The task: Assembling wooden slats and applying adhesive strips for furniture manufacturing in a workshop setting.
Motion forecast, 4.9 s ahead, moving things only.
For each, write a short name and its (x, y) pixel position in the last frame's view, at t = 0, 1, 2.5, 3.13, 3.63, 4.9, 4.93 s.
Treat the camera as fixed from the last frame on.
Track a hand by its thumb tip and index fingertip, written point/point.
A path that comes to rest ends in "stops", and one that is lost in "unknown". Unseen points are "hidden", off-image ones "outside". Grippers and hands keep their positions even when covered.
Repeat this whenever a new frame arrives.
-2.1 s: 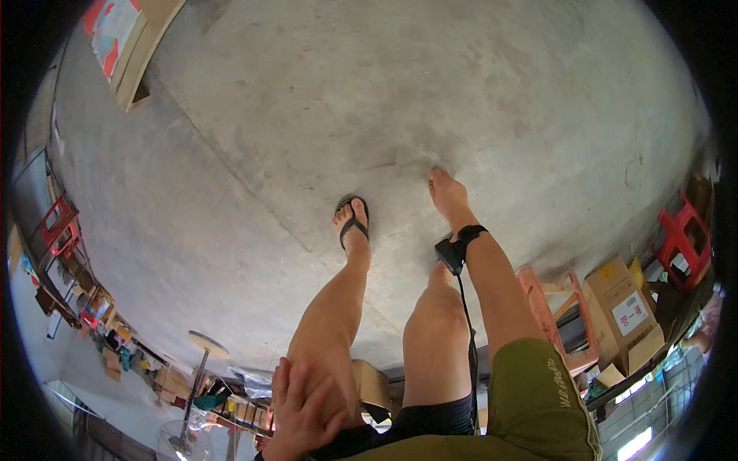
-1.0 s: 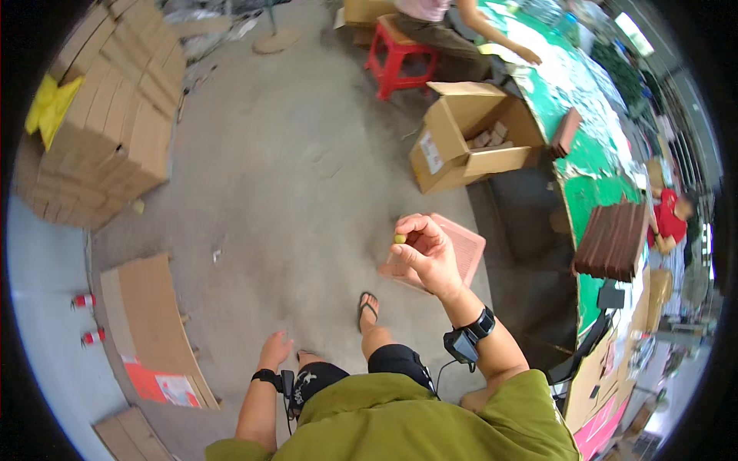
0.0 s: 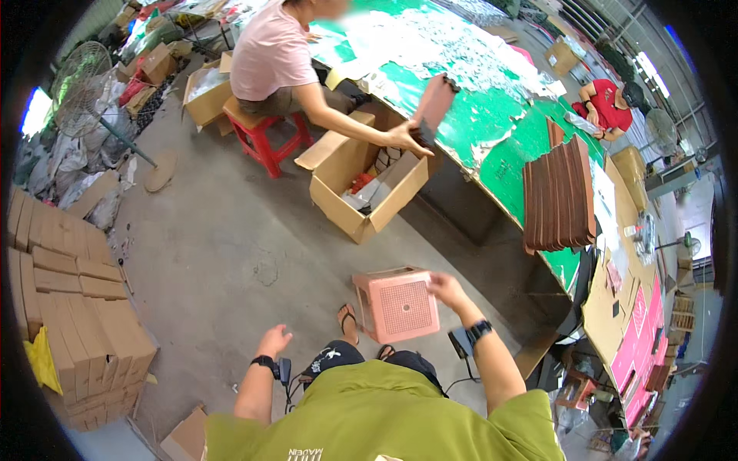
pink plastic stool: (398, 304) (415, 307) hidden hidden hidden hidden hidden
stack of brown wooden slats: (559, 198) (559, 198) (545, 184) (529, 180) (506, 182) (519, 200) (519, 200)
left hand: (291, 336)/(283, 327) (439, 315)/(435, 299) (571, 198)/(555, 164) (548, 183)/(523, 148) (486, 170)/(462, 150) (495, 178)/(489, 166) (492, 179)/(488, 165)
right hand: (426, 287)/(429, 275) (523, 360)/(524, 357) (514, 202)/(502, 208) (513, 194)/(508, 213) (503, 195)/(516, 209) (528, 227)/(540, 234) (526, 227)/(541, 233)

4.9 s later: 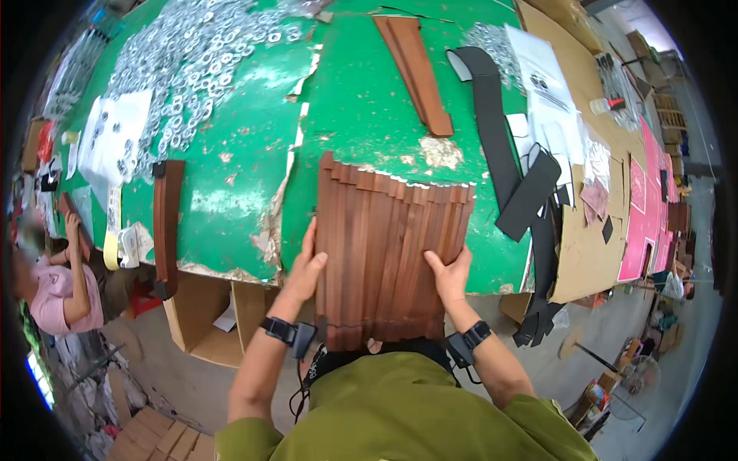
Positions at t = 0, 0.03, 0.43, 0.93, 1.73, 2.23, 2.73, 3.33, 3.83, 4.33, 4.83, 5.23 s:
stack of brown wooden slats: (386, 256) (387, 254) (375, 253) (374, 245) stops
large brown cardboard sheet: (590, 248) (590, 248) (590, 248) (590, 248) (591, 253) (611, 249) (634, 243) (642, 233) (623, 245) stops
yellow paper slip: hidden hidden hidden hidden (560, 253) (552, 254) (559, 254) (567, 254) (564, 258) (509, 263) (501, 263) (479, 268)
left hand: (327, 258)/(314, 222) (325, 255)/(314, 219) (315, 283)/(290, 241) (300, 284)/(287, 242) (547, 273)/(554, 254) (558, 237)/(538, 235) (568, 251)/(572, 243) (555, 270)/(562, 259) (554, 269)/(560, 265) (487, 279)/(498, 274) (481, 278)/(490, 273) (462, 284)/(468, 277)
right hand: (430, 253)/(459, 238) (428, 254)/(459, 238) (425, 254)/(446, 234) (427, 226)/(435, 212) (558, 288)/(570, 271) (577, 286)/(584, 264) (594, 285)/(595, 268) (616, 273)/(614, 258) (577, 300)/(575, 293) (573, 270)/(579, 263) (588, 248)/(593, 243) (566, 259)/(560, 251)

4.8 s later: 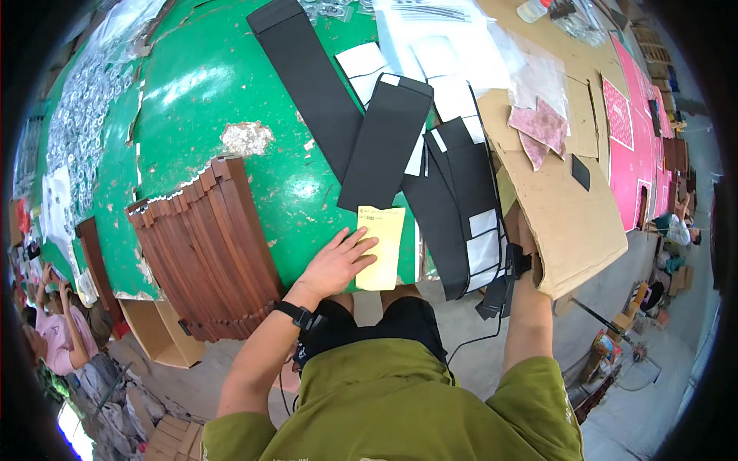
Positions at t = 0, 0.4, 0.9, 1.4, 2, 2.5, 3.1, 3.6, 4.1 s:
large brown cardboard sheet: (560, 213) (560, 213) (560, 213) (560, 213) (560, 213) (560, 213) (560, 213) (577, 246) (576, 240)
yellow paper slip: (379, 247) (344, 258) (342, 254) (345, 254) (346, 253) (346, 252) (332, 245) stops
black pen: hidden (483, 206) (397, 223) (393, 220) (385, 224) (423, 270) hidden hidden hidden
black foam strip with white squares at both ends: (469, 179) (469, 179) (469, 179) (469, 179) (469, 179) (469, 179) (463, 161) (471, 181) (474, 178)
left hand: (357, 268)/(373, 258) (330, 278)/(339, 268) (346, 263)/(343, 238) (351, 263)/(347, 238) (351, 264)/(347, 237) (350, 261)/(346, 235) (338, 253)/(315, 240) (332, 252)/(296, 238) (330, 246)/(318, 240)
right hand: (537, 205)/(545, 196) (484, 230)/(476, 218) (393, 235)/(392, 221) (372, 225)/(372, 218) (356, 223)/(356, 215) (417, 248)/(412, 237) (442, 254)/(468, 236) (490, 239)/(490, 224) (488, 225)/(495, 211)

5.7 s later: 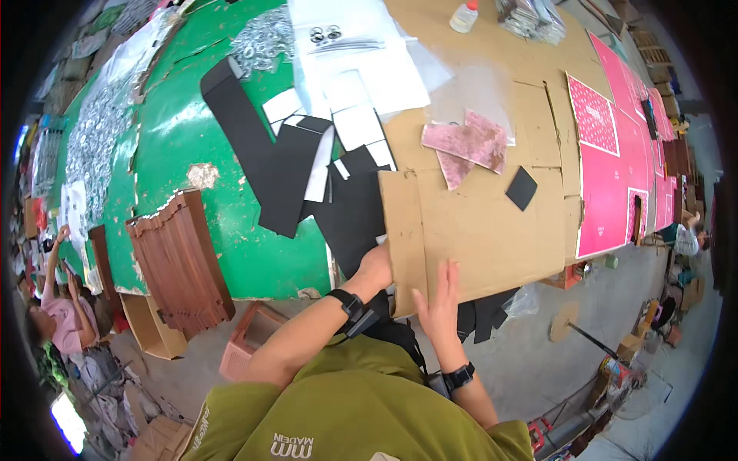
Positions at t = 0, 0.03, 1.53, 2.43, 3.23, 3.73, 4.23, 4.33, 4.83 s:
short black adhesive foam strip: (293, 175) (293, 175) (183, 290) (134, 278) (144, 259) (136, 257) stops
long black adhesive foam strip: (240, 129) (240, 129) (240, 129) (240, 129) (240, 129) (247, 133) (130, 246) (125, 263) (119, 358)
black foam strip with white end: (337, 225) (337, 225) (337, 225) (342, 192) (331, 165) stops
black foam strip with white squares at both ends: (367, 184) (368, 182) (361, 160) stops
left hand: (405, 258)/(404, 244) (406, 258)/(404, 245) (177, 303)/(180, 286) (105, 271)/(99, 259) (135, 243)/(121, 244) (183, 266)/(170, 243) (131, 213)/(152, 195) (122, 222)/(133, 203) (142, 289)/(150, 273)
right hand: (421, 293)/(441, 267) (417, 293)/(435, 267) (179, 281)/(181, 251) (354, 209)/(362, 196) (293, 188)/(309, 161) (256, 118)/(280, 88) (200, 249)/(195, 238) (210, 271)/(204, 252) (146, 316)/(123, 305)

